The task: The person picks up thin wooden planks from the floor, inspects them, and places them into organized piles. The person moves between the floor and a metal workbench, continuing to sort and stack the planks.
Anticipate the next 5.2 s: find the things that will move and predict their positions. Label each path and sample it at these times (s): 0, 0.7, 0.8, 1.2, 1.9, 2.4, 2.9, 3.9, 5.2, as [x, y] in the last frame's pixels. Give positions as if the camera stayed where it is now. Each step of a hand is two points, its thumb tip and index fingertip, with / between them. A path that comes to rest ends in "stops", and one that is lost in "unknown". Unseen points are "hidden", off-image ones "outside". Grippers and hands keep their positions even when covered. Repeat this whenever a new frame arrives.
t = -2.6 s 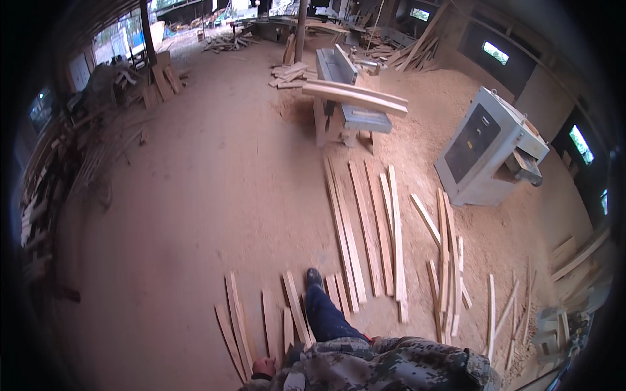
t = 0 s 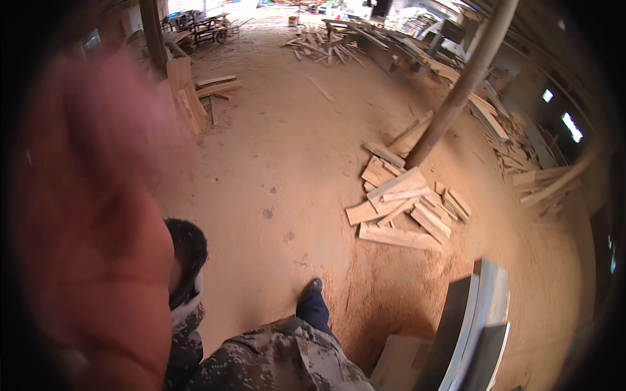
red pencil: hidden hidden hidden hidden [400, 104] [403, 110] [431, 89] [438, 79] hidden
right hand: [358, 344]/[351, 345] [394, 179]/[390, 186] [379, 173]/[375, 180] [372, 144]/[369, 149] [391, 100]/[389, 104] [399, 107]/[397, 109] [429, 86]/[427, 87] [436, 78]/[438, 80] [434, 80]/[435, 83]

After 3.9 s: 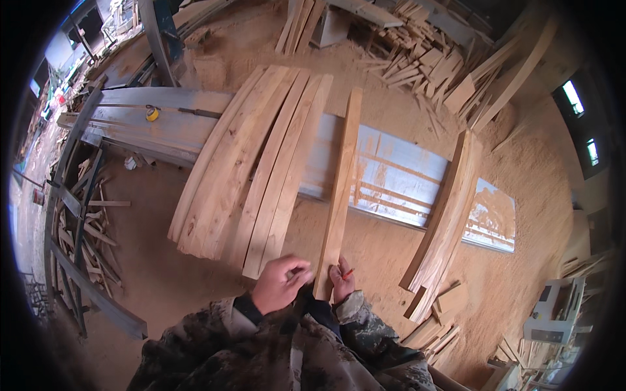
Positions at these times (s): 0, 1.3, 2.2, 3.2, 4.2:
red pencil: [347, 274] hidden [351, 284] [354, 285] [346, 296]
tan wooden plank: [341, 191] [346, 174] [351, 190] [349, 220] [323, 217]
left hand: [309, 272]/[307, 267] [338, 178]/[323, 164] [339, 263]/[325, 247] [316, 316]/[307, 288] [287, 284]/[311, 285]
right hand: [333, 268]/[336, 252] [342, 296]/[340, 280] [338, 283]/[320, 277] [339, 284]/[322, 280] [324, 294]/[316, 281]

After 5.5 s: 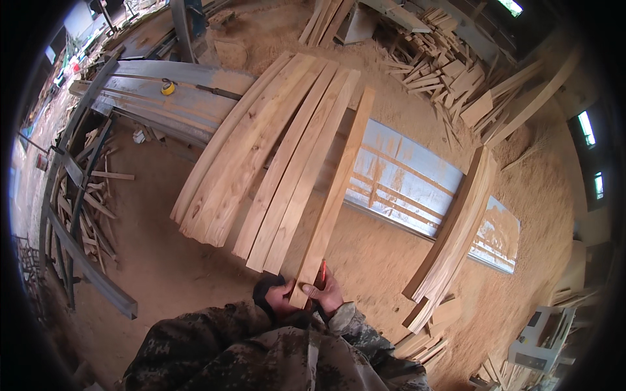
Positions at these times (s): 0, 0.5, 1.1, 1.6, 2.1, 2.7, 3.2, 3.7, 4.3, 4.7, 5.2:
red pencil: [323, 273] [316, 242] [338, 253] [386, 264] [372, 279] [236, 257] [225, 238] hidden hidden hidden hidden
tan wooden plank: [338, 193] [332, 168] [338, 180] [389, 188] [381, 186] stops
knotty wooden plank: [238, 145] [238, 145] [238, 145] [238, 145] [238, 145] [238, 145] [218, 133] [180, 133] stops
pale wooden plank: [249, 148] [249, 148] [249, 148] [249, 148] [249, 148] [249, 148] [237, 142] [205, 157] stops
pale wooden plank: [262, 152] [262, 152] [262, 152] [262, 152] [262, 152] [262, 152] [266, 146] [252, 159] [259, 169] [253, 179] [255, 184]
left hand: [302, 292]/[308, 286] [280, 281]/[292, 281] [263, 275]/[271, 265] [248, 255]/[251, 246] [250, 260]/[255, 252] [208, 239]/[218, 239] [194, 230]/[200, 234] [205, 259]/[227, 248] [214, 266]/[232, 242] [212, 268]/[228, 239] [217, 264]/[226, 234]
right hand: [305, 285]/[312, 262] [295, 258]/[313, 228] [315, 270]/[317, 247] [365, 270]/[368, 256] [353, 274]/[362, 261] [227, 261]/[244, 244] [212, 235]/[239, 232] [237, 259]/[209, 259] [241, 263]/[216, 263] [235, 260]/[209, 260] [236, 258]/[215, 255]

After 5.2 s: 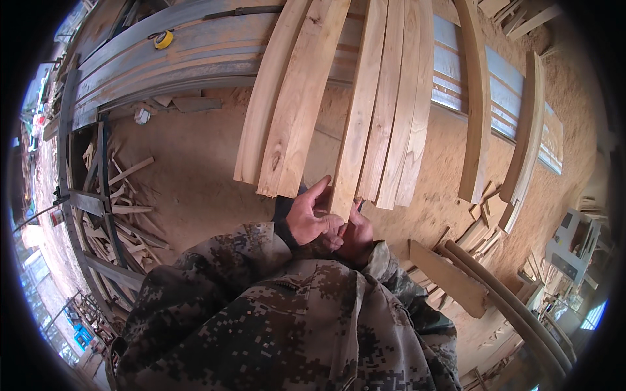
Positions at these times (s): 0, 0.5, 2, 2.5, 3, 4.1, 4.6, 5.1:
red pencil: hidden hidden [362, 212] [339, 205] [353, 204] [355, 198] [350, 202] [350, 201]
pale wooden plank: [266, 83] [266, 83] [266, 83] [266, 83] [262, 54] [247, 43] [259, 60] [262, 59]
knotty wooden plank: [288, 90] [288, 90] [298, 58] [295, 65] [302, 62] [302, 62] [302, 62] [302, 69]
pale wooden plank: [305, 94] [305, 94] [323, 62] stops
pale wooden plank: [359, 108] [359, 109] [353, 77] [342, 71] stops
left hand: [342, 220]/[328, 177] [336, 216]/[336, 181] [280, 190]/[286, 188] [295, 201]/[297, 185] [251, 146]/[258, 136] [244, 163]/[219, 135] [236, 166]/[228, 145] [258, 182]/[263, 168]
right hand: [354, 202]/[325, 207] [354, 204]/[332, 209] [330, 211]/[332, 214] [325, 206]/[337, 185] [330, 205]/[334, 192] [333, 202]/[335, 190] [331, 209]/[332, 199] [330, 209]/[332, 199]

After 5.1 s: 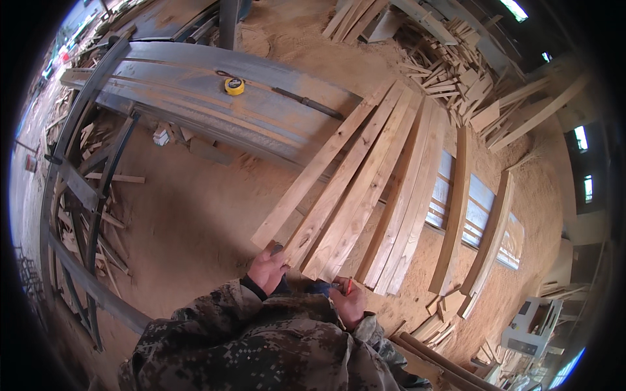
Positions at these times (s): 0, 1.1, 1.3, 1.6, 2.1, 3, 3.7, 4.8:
red pencil: [348, 285] [348, 289] [349, 290] [351, 291] [351, 290] [343, 284] [345, 281] [334, 283]
knotty wooden plank: [343, 176] [338, 173] [337, 173] [334, 177] [335, 175] [350, 176] [353, 171] [358, 171]
left hand: [279, 255]/[283, 243] [267, 258]/[282, 264] [268, 258]/[283, 262] [268, 257]/[283, 263] [268, 255]/[285, 262] [298, 274]/[289, 245] [300, 268]/[298, 252] [305, 275]/[303, 251]
right hand: [331, 290]/[333, 281] [330, 292]/[331, 284] [332, 293]/[334, 285] [333, 296]/[334, 286] [332, 296]/[333, 288] [325, 289]/[327, 281] [331, 284]/[339, 267] [329, 286]/[340, 269]

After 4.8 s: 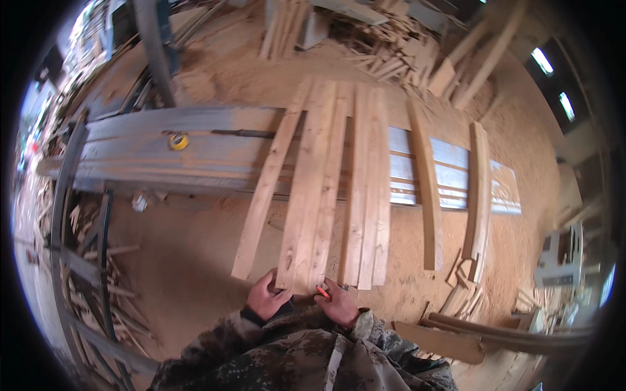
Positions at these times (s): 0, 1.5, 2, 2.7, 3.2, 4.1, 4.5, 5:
red pencil: [322, 291] [465, 293] [482, 282] [475, 279] [469, 276] [472, 262] [458, 261] [460, 261]
pale wooden plank: [271, 173] [270, 147] [323, 164] stops
knotty wooden plank: [301, 181] [312, 167] stops
pale wooden plank: [315, 184] [318, 171] stops
pale wooden plank: [331, 186] [328, 173] stops
grained wooden plank: hidden [487, 199] [487, 199] [491, 206] [496, 216] [492, 200] stops
wide grained wooden plank: hidden [484, 219] [491, 209] [487, 205] stops
left hand: [287, 291]/[280, 270] [241, 223]/[223, 207] [449, 243]/[440, 221] [457, 232]/[454, 226] [458, 248]/[450, 228] [463, 248]/[455, 229] stops
right hand: [316, 296]/[324, 276] [462, 284]/[459, 284] [477, 273]/[474, 274] [472, 260]/[458, 257] [465, 275]/[461, 278] [465, 257]/[464, 253] [455, 263]/[455, 255] [453, 264]/[452, 252]

